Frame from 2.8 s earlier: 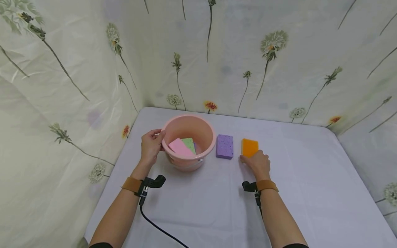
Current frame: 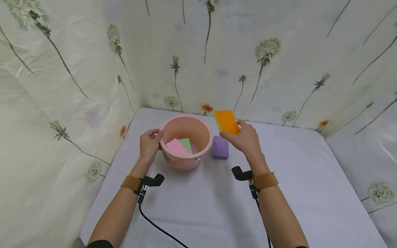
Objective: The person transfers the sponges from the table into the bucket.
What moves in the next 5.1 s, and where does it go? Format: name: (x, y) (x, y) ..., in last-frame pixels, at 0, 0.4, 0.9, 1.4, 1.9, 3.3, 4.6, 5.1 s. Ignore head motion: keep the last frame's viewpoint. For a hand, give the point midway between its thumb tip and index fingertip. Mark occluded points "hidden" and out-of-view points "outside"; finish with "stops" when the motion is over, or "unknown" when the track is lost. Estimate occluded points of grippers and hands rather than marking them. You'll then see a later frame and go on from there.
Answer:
orange sponge: (226, 123) (214, 122) (197, 124) (184, 144) stops
right hand: (237, 127) (224, 126) (208, 128) (194, 131) (198, 131) (227, 129) (232, 143) (230, 146)

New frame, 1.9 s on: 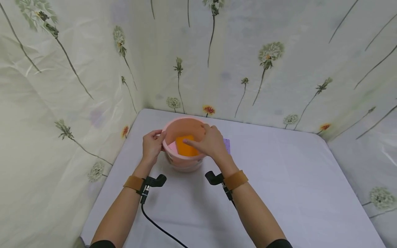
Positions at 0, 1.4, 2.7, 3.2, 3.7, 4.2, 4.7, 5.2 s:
purple sponge: (227, 147) (227, 147) (227, 147) (227, 147) (227, 147) (218, 143) (220, 145) (228, 144)
right hand: (201, 132) (230, 130) (234, 145) (231, 148) (230, 150) (228, 151) (230, 151) (237, 149)

